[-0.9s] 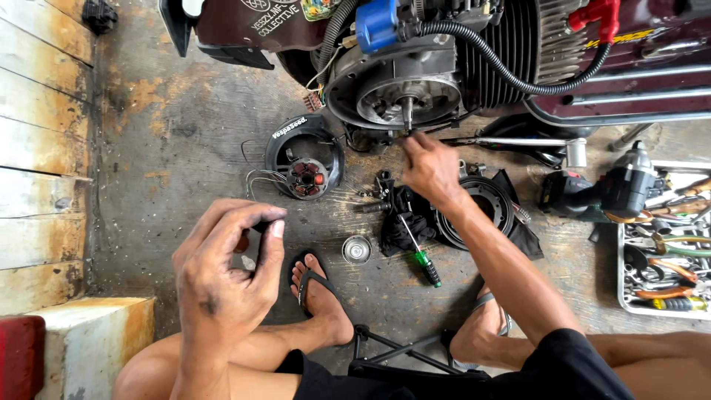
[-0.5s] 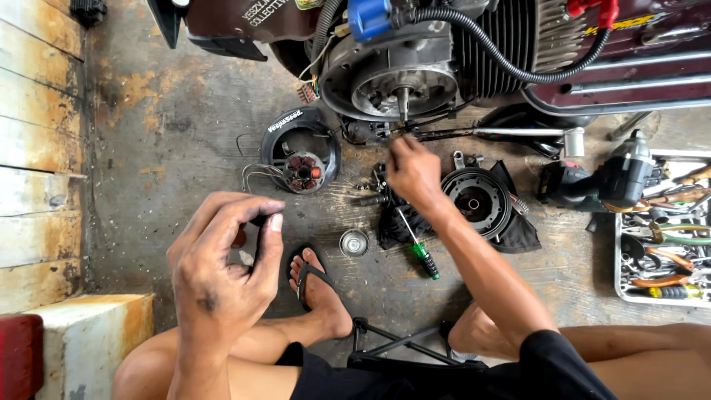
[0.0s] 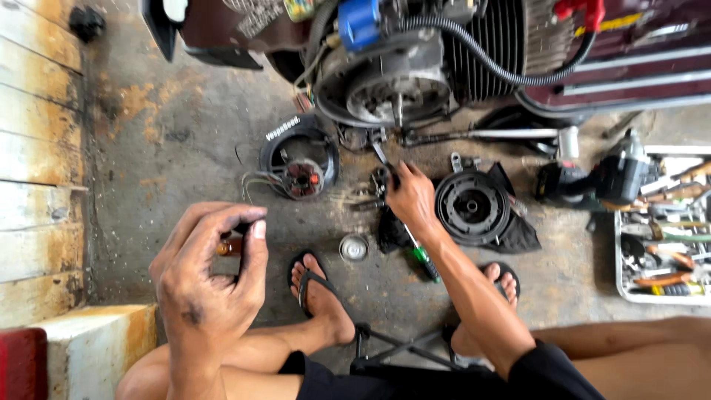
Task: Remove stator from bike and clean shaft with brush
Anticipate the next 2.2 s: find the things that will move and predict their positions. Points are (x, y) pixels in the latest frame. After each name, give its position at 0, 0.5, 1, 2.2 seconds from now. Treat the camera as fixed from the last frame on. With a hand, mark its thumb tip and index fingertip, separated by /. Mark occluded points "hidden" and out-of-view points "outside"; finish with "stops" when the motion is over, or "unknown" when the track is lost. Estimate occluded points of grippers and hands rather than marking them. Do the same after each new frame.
small dark-handled brush: (386, 164) (399, 171) (374, 175) (387, 166)
amber-handled screwdriver: (228, 247) (223, 245) (229, 237) (228, 230)
right hand: (392, 176)/(396, 177) (394, 173)/(398, 174) (374, 184)/(378, 186) (385, 170)/(389, 173)

